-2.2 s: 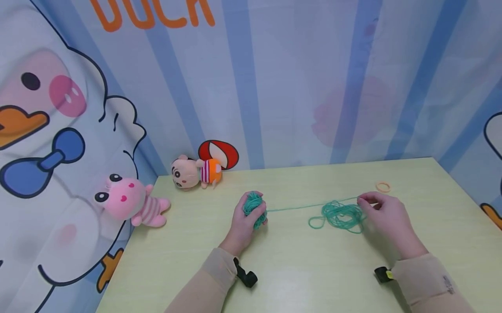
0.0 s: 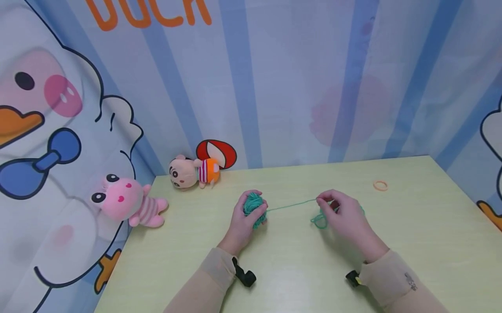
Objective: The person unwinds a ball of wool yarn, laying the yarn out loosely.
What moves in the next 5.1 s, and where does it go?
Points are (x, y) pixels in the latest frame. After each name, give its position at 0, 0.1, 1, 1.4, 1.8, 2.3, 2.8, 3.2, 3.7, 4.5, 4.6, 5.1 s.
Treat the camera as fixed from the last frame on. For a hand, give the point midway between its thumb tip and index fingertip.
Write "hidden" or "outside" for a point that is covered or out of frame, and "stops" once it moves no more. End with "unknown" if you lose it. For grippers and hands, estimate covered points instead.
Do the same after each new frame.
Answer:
loose pile of green yarn: (329, 215) (331, 215) (337, 215) (344, 214) (344, 214) (344, 214) (331, 215) (338, 214) (338, 214) (341, 214) (341, 214) (336, 214)
right hand: (312, 197) (321, 195) (336, 199) (284, 209) (270, 214) (291, 198) (322, 193) (341, 193) (345, 201) (271, 210) (272, 211) (305, 199)

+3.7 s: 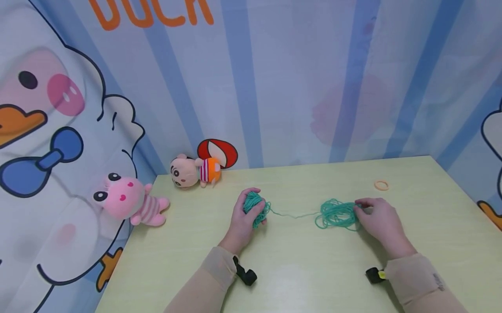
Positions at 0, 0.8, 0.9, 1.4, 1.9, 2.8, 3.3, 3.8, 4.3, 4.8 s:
loose pile of green yarn: (339, 214) (342, 214) (342, 214) (337, 213) (337, 214) (344, 213) (344, 213) (344, 213) (344, 213) (325, 217)
right hand: (346, 201) (272, 210) (273, 210) (306, 198) (341, 196) (302, 203) (267, 213) (274, 209) (270, 213) (308, 198)

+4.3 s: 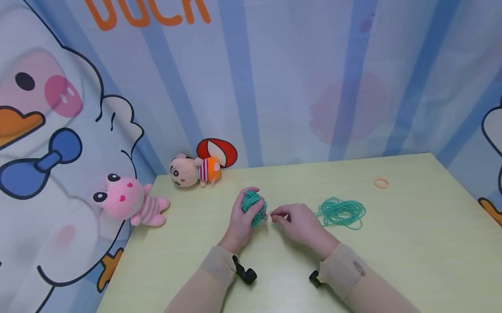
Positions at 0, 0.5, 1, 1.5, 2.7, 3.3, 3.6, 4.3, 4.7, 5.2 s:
loose pile of green yarn: (341, 212) (325, 216) (339, 212) (339, 212) (322, 201) (331, 199) (331, 199) (325, 199) (330, 199) (330, 201)
right hand: (270, 212) (308, 196) (344, 192) (351, 202) (309, 195) (267, 211) (272, 209) (324, 193) (342, 198) (335, 199)

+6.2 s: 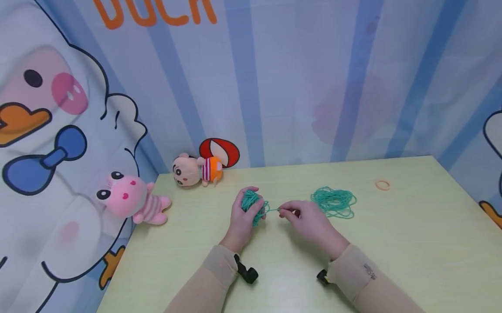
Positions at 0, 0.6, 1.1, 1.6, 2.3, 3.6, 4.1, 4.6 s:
right hand: (277, 207) (323, 193) (346, 201) (337, 198) (269, 214) (335, 194) (346, 206) (325, 200)

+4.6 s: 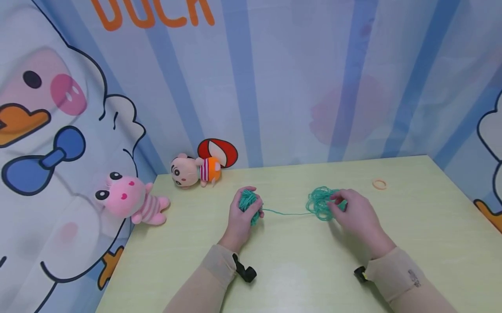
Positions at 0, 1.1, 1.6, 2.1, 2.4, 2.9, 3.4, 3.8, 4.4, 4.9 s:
right hand: (323, 199) (280, 205) (315, 199) (337, 198) (343, 206) (327, 199) (273, 206) (265, 210) (295, 200) (322, 198)

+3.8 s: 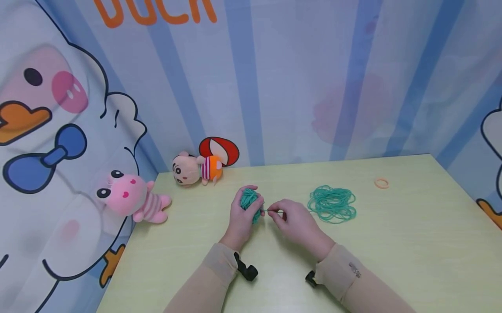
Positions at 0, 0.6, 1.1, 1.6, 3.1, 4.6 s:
right hand: (266, 208) (297, 199) (323, 197) (340, 200) (268, 211) (345, 197)

